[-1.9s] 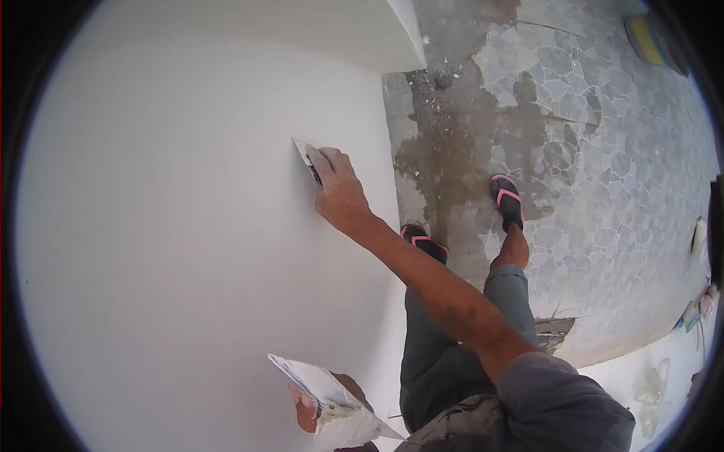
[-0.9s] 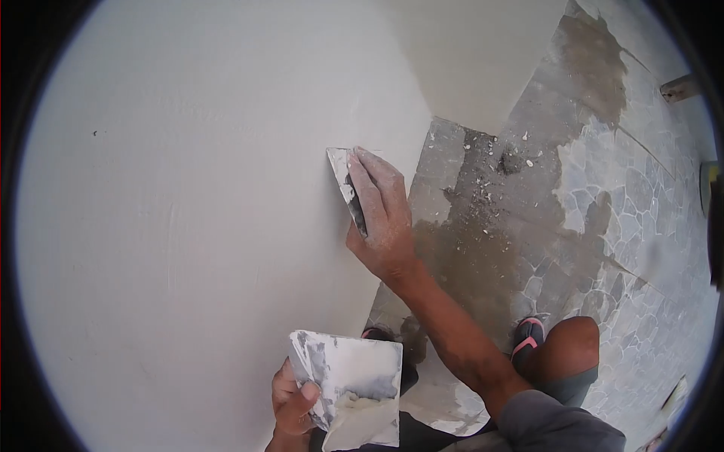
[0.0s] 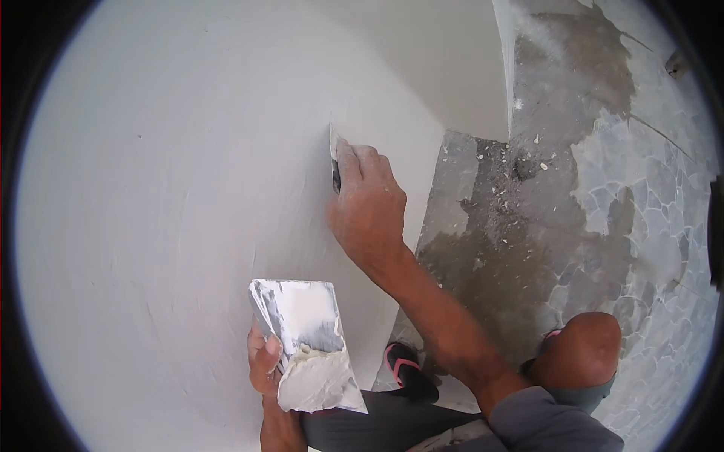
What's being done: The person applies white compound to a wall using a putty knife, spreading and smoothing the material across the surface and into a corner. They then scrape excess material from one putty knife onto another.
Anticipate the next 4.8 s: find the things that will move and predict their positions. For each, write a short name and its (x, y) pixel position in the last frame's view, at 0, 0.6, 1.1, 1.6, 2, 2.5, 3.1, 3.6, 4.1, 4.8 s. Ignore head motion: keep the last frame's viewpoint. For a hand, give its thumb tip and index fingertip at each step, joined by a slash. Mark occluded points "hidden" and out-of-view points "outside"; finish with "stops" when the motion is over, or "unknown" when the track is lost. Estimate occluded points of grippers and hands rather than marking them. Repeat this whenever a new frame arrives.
metal putty knife with black grip: (335, 158) (364, 181) (360, 193) (336, 151) (345, 151) (365, 185) (428, 182) (422, 192) (355, 197) (370, 157)
wide putty knife loaded with white compound: (305, 345) (304, 393) (328, 407) (345, 395) (343, 396) (326, 405) (360, 383) (397, 381) (390, 388) (391, 388)
left hand: (269, 343)/(278, 295) (263, 392)/(276, 342) (289, 401)/(309, 357) (300, 399)/(314, 345) (297, 401)/(311, 346) (286, 400)/(302, 355) (319, 375)/(341, 336) (359, 376)/(377, 334) (349, 383)/(370, 344) (351, 389)/(368, 345)
right hand: (351, 184)/(348, 146) (362, 179)/(370, 166) (372, 197)/(347, 174) (353, 163)/(334, 138) (356, 163)/(352, 146) (363, 173)/(373, 163) (446, 173)/(441, 162) (424, 194)/(433, 195) (361, 224)/(353, 188) (374, 185)/(373, 150)

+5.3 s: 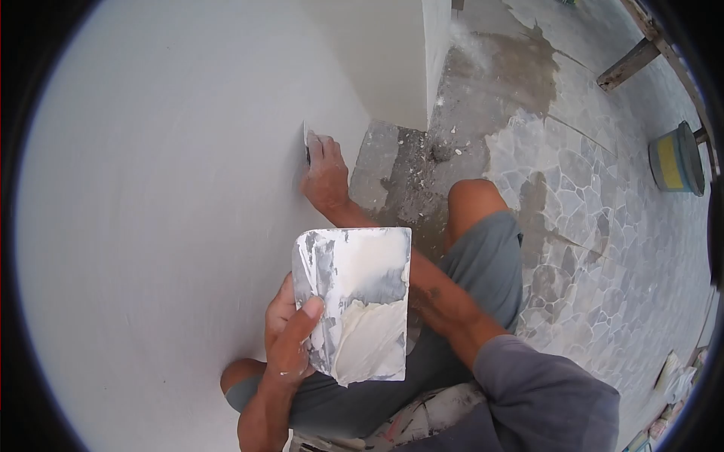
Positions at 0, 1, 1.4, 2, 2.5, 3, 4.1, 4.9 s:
metal putty knife with black grip: (307, 145) (352, 121) (356, 116) (346, 93) (343, 107) (353, 124) (369, 126) (352, 135)
wide putty knife loaded with white compound: (355, 304) hidden hidden (328, 308) (340, 302) (353, 295) (364, 308) (348, 315)
right hand: (313, 161)/(315, 131) (353, 131)/(356, 111) (359, 129)/(361, 109) (349, 111)/(352, 85) (348, 122)/(348, 99) (352, 140)/(357, 121) (365, 131)/(372, 124) (354, 156)/(365, 132)

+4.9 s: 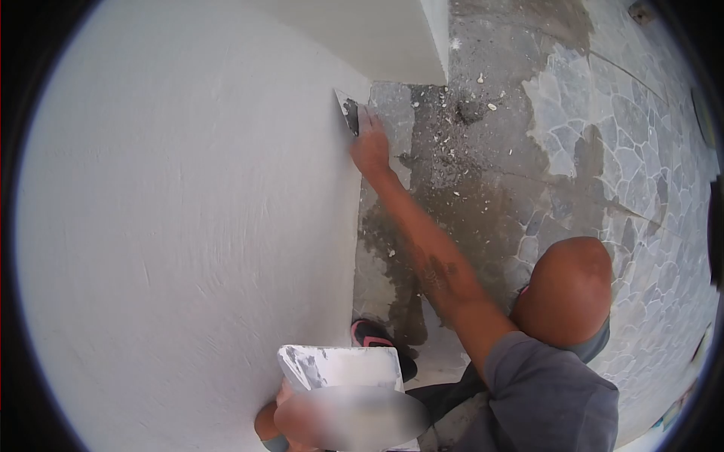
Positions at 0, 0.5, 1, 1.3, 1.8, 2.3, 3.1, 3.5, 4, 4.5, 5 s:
metal putty knife with black grip: (347, 111) (350, 111) (351, 124) (351, 127) (354, 107) (357, 114) (355, 95) stops
wide putty knife loaded with white compound: (345, 393) (347, 385) (320, 403) (320, 404) (324, 401) (333, 397) (334, 393) stops
left hand: (312, 405)/(316, 356) (304, 391)/(307, 356) (266, 405)/(272, 388) (266, 404)/(269, 389) (262, 409)/(262, 395) (281, 393)/(282, 373) (285, 385)/(284, 361) (285, 383)/(284, 357) (287, 383)/(287, 355) stops
right hand: (356, 136)/(363, 103) (354, 141)/(366, 107) (358, 145)/(366, 112) (358, 147)/(366, 115) (358, 136)/(367, 105) (366, 131)/(368, 101) (363, 115)/(370, 84) (364, 115)/(369, 85) stops

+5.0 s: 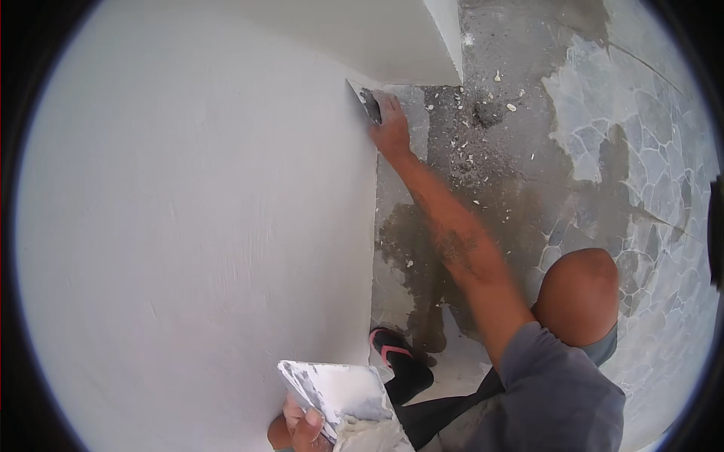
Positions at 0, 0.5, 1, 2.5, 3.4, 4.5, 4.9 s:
metal putty knife with black grip: (365, 101) (362, 101) (364, 96) (357, 102) (345, 91) (352, 121) (348, 215)
wide putty knife loaded with white compound: (343, 408) (338, 410) (340, 410) (342, 404) (349, 406) (348, 407) (370, 413)
left hand: (296, 400)/(297, 370) (296, 404)/(297, 375) (293, 406)/(295, 376) (298, 408)/(300, 368) (303, 414)/(303, 371) (310, 414)/(309, 367) (325, 423)/(336, 370)
right hand: (371, 122)/(375, 94) (370, 121)/(375, 92) (371, 120)/(374, 90) (368, 126)/(368, 95) (354, 109)/(350, 79) (357, 142)/(357, 114) (342, 228)/(351, 202)

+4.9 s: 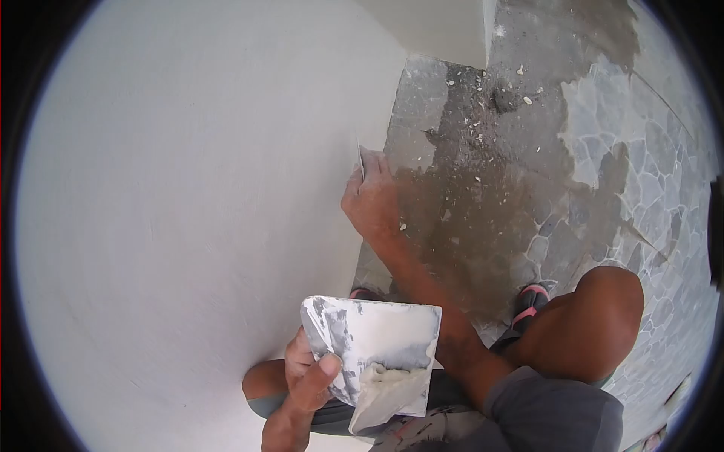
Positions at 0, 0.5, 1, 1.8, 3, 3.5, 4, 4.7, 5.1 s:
metal putty knife with black grip: (362, 163) (338, 161) (386, 140) (391, 122) (400, 91) (380, 121) (376, 156) (381, 158) (383, 166)
wide putty knife loaded with white compound: (372, 358) (370, 369) (376, 357) (390, 368) (388, 382) (392, 402) (396, 392) (355, 419) (370, 419)
left hand: (327, 366)/(339, 310) (322, 374)/(332, 323) (328, 368)/(341, 318) (341, 377)/(363, 337) (342, 387)/(360, 343) (349, 400)/(364, 357) (358, 396)/(375, 358) (338, 419)/(355, 391) (345, 422)/(363, 389)
right hand: (354, 174)/(366, 151) (337, 182)/(345, 159) (373, 152)/(378, 149) (392, 109)/(384, 113) (398, 77)/(402, 84) (380, 110)/(386, 122) (376, 144)/(387, 151) (386, 140)/(393, 146) (380, 153)/(387, 156)

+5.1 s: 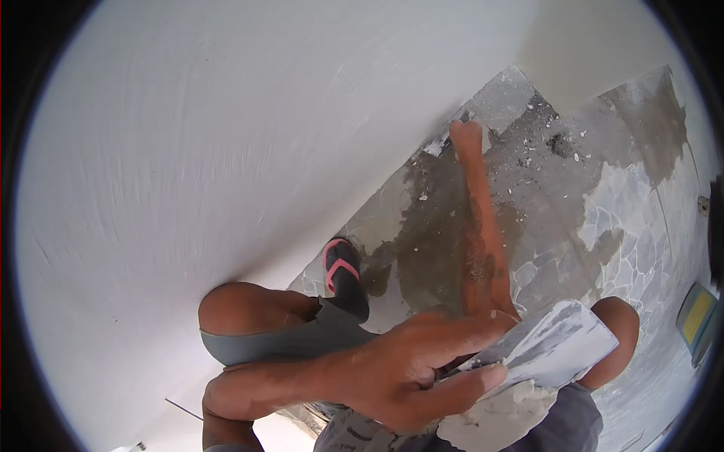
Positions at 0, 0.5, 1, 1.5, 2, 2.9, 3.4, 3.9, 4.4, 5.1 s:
wide putty knife loaded with white compound: (534, 366) (513, 354) (503, 338) (522, 333) (520, 340) (508, 361) (513, 363) (512, 372) (515, 370) (509, 370)
left hand: (485, 379)/(512, 334) (490, 357)/(485, 302) (486, 348)/(474, 289) (494, 341)/(493, 280) (481, 346)/(497, 294) (467, 365)/(499, 320) (469, 367)/(502, 325) (472, 377)/(500, 331) (472, 373)/(500, 333) (467, 375)/(491, 341)
right hand: (452, 123)/(453, 130) (439, 134)/(443, 139) (448, 131)/(449, 135) (446, 127)/(451, 128) (446, 133)/(450, 137) (453, 129)/(457, 134) (444, 130)/(450, 139) (450, 127)/(454, 136) stops

